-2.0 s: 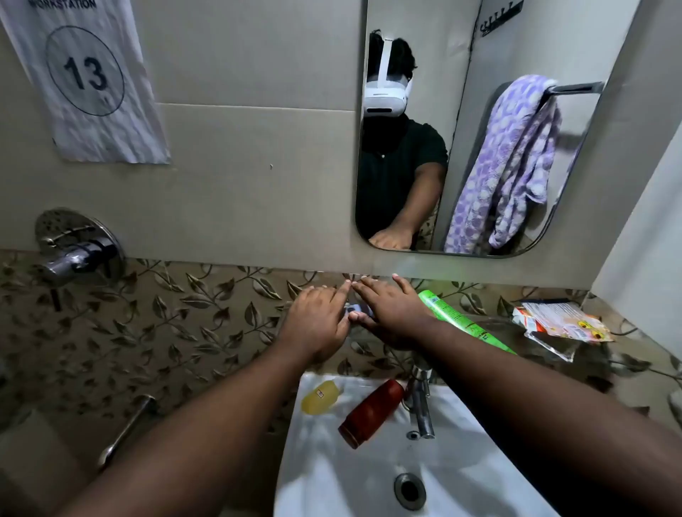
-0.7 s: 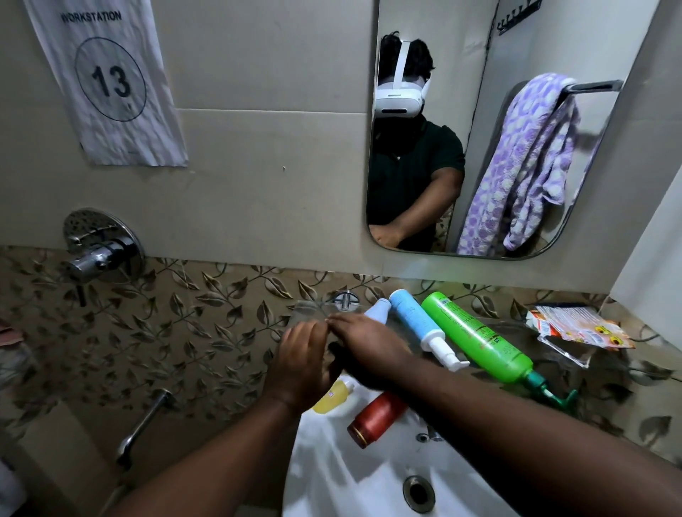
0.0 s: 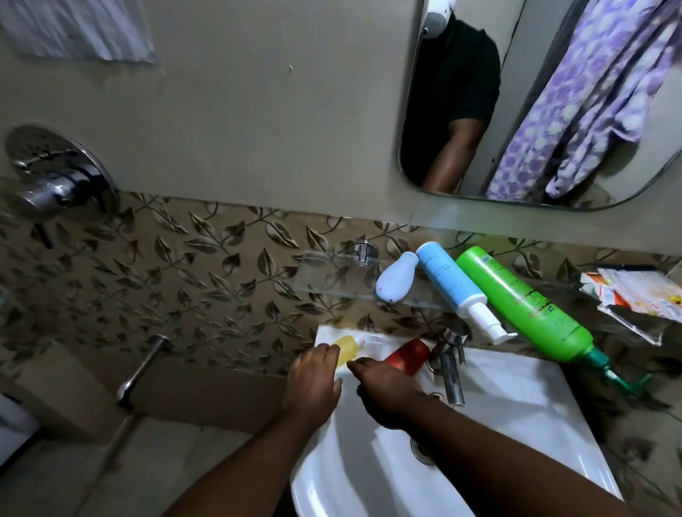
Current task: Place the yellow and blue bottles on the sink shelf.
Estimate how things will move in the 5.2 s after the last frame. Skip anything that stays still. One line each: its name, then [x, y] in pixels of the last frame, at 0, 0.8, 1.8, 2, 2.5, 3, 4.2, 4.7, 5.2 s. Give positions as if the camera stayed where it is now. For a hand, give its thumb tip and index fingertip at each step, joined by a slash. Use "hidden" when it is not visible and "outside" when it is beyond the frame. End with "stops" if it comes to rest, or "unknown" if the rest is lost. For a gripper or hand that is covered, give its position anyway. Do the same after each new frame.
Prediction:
small yellow squeeze bottle: [344, 351] [346, 350] [323, 363] [322, 290] [339, 242] [326, 242] [333, 247] stops
small lavender-blue squeeze bottle: [396, 278] [396, 278] [396, 278] [396, 278] [396, 278] [396, 278] [394, 284] [382, 271] [370, 257]
left hand: [340, 400]/[336, 362] [327, 374]/[335, 360] [284, 336]/[309, 315] [291, 276]/[304, 222] [325, 253]/[324, 239] [312, 252]/[314, 239] [352, 286]/[353, 262] [369, 299]/[374, 279] [349, 247]/[363, 216]
right hand: [361, 386]/[354, 370] [363, 388]/[353, 365] [320, 351]/[321, 363] [312, 308]/[321, 293] [323, 270]/[333, 240] [322, 267]/[330, 240] [414, 283]/[377, 263] [379, 283]/[373, 276] [372, 249]/[387, 249]

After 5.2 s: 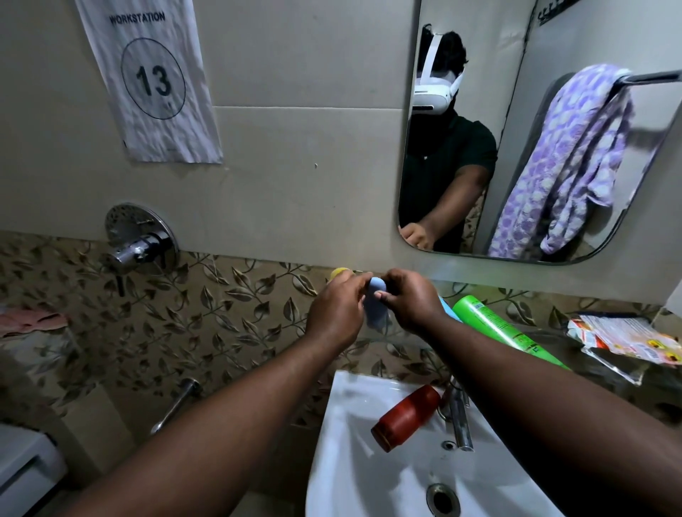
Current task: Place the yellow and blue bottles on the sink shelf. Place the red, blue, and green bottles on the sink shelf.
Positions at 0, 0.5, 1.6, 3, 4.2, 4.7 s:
small lavender-blue squeeze bottle: [374, 302] [372, 296] [369, 293] [380, 289] stops
red shampoo bottle: [406, 418] [406, 418] [406, 418] [425, 392] [422, 343] [431, 282]
left hand: [359, 294]/[370, 270] [367, 268]/[371, 267] [369, 270]/[379, 270] [409, 432]/[410, 435] [396, 325]/[422, 291] [413, 257]/[428, 236]
right hand: [378, 296]/[389, 296] [372, 303]/[375, 290] [370, 301]/[375, 291] [395, 418]/[395, 427] [405, 361]/[405, 330] [421, 298]/[419, 271]

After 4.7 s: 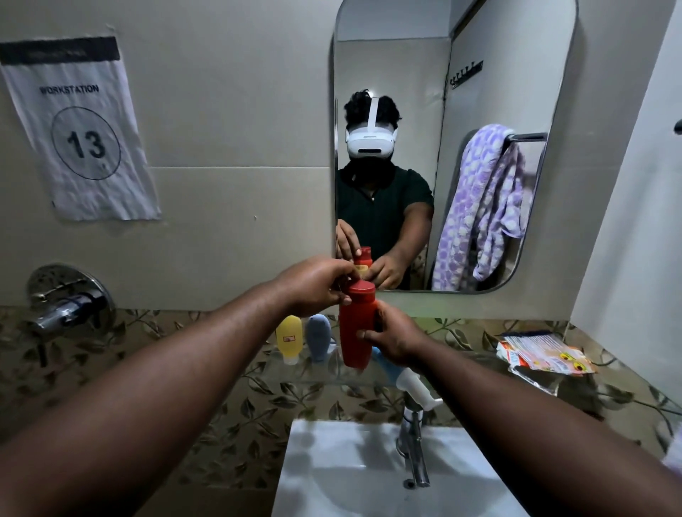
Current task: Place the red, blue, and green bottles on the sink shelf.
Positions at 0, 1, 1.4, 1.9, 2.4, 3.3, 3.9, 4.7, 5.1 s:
red shampoo bottle: [357, 324] [345, 313] [371, 313] stops
blue bottle with white pump: [396, 372] [396, 372] [396, 372] [399, 355] [417, 323] [398, 330] [394, 329] stops
left hand: [348, 299]/[361, 278] [348, 298]/[354, 269] [384, 340]/[404, 324] [389, 388]/[409, 380] [431, 332]/[425, 303] [411, 297]/[414, 271] [418, 290]/[403, 274] [409, 286]/[397, 272] [410, 284]/[396, 276]
right hand: [362, 336]/[359, 310] [377, 334]/[373, 309] [425, 335]/[409, 319] [451, 343]/[438, 324] [449, 354]/[438, 332] [394, 350]/[395, 315] [381, 346]/[391, 309] [388, 349]/[393, 317] [425, 346]/[416, 304]

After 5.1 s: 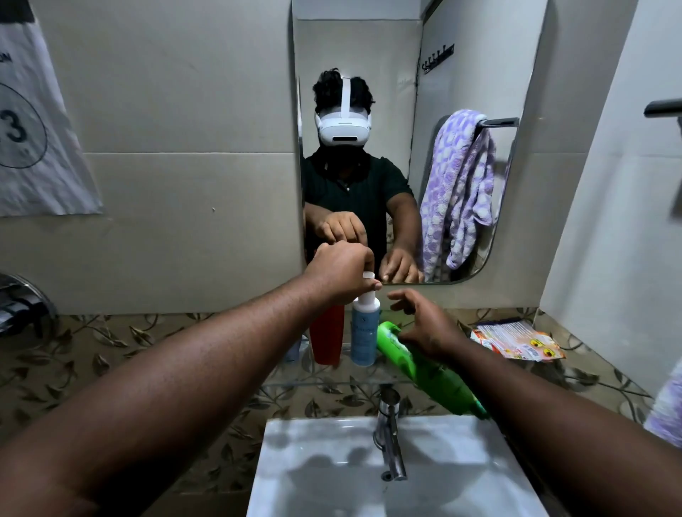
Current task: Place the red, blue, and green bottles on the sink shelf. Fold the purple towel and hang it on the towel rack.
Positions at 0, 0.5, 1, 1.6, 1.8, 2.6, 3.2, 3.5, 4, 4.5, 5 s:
green pump bottle: [432, 373] [432, 373] [436, 372] [487, 344] [467, 313] [418, 310] [417, 310] [404, 299] stops
purple and white spotted towel: [667, 410] [667, 410] [667, 410] [667, 410] [667, 410] [667, 410] [667, 410] [667, 410] [667, 410] [667, 410] outside
left hand: [383, 277]/[368, 269] [391, 288]/[375, 262] [435, 387]/[470, 366] [470, 369]/[502, 311] [479, 339]/[478, 276] [422, 292]/[404, 261] [419, 289]/[404, 256] [399, 287]/[389, 262] [548, 214]/[532, 221] outside unknown
right hand: [399, 340]/[390, 297] [466, 337]/[457, 318] [500, 367]/[488, 348] [592, 346]/[581, 330] [514, 356]/[517, 335] [422, 335]/[416, 308] [420, 335]/[415, 311] [439, 336]/[434, 308] [545, 234]/[555, 236] outside unknown

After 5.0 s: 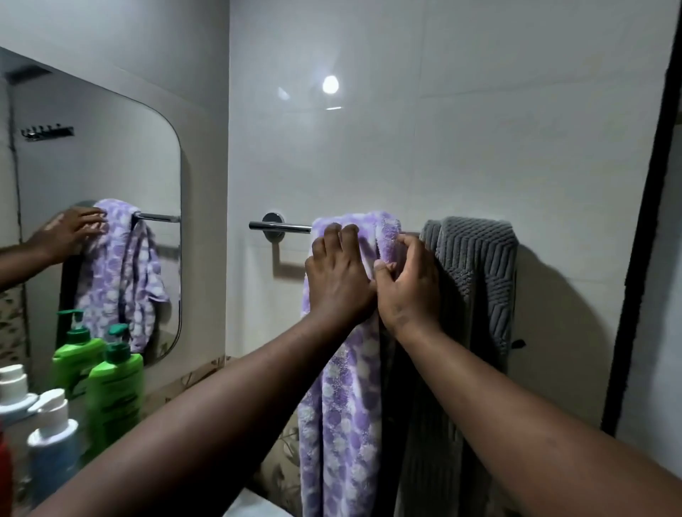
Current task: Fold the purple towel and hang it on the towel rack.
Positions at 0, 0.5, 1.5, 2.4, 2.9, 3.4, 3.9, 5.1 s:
purple and white spotted towel: [346, 373] [343, 386] [423, 385] [438, 424] [482, 418] [515, 429] [504, 421] [448, 394]
left hand: [389, 263]/[352, 230] [370, 277]/[357, 267] [421, 316]/[407, 293] [407, 324]/[395, 324] [453, 304]/[432, 309] [490, 305]/[495, 306] [452, 274]/[457, 292] [485, 244]/[487, 262]
right hand: [377, 264]/[395, 244] [376, 266]/[395, 249] [473, 343]/[458, 328] [585, 331]/[538, 293] [499, 318]/[498, 310] [516, 319]/[505, 313] [532, 315]/[541, 303] [517, 358]/[494, 352]

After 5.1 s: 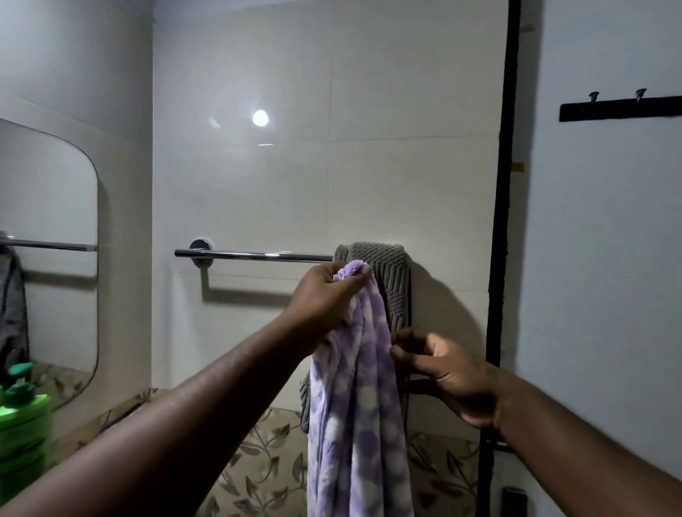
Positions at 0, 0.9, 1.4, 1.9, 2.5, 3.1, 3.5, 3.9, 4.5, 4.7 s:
purple and white spotted towel: [357, 394] [375, 406] [387, 403] [394, 409] [373, 400] [368, 407] [364, 397] [372, 405] [381, 408] [359, 399]
left hand: [369, 267]/[371, 281] [385, 281]/[383, 294] [397, 292]/[388, 300] [402, 315]/[405, 311] [379, 282]/[367, 295] [371, 291]/[370, 294] [366, 279]/[354, 288] [395, 305]/[391, 307] [386, 317]/[383, 311] [351, 295]/[352, 293]
right hand: [393, 355]/[384, 352] [385, 339]/[383, 349] [400, 315]/[388, 324] [410, 310]/[407, 321] [400, 336]/[396, 344] [400, 332]/[404, 341] [404, 324]/[402, 333] [394, 288]/[400, 297] [381, 293]/[400, 302] [397, 321]/[395, 329]

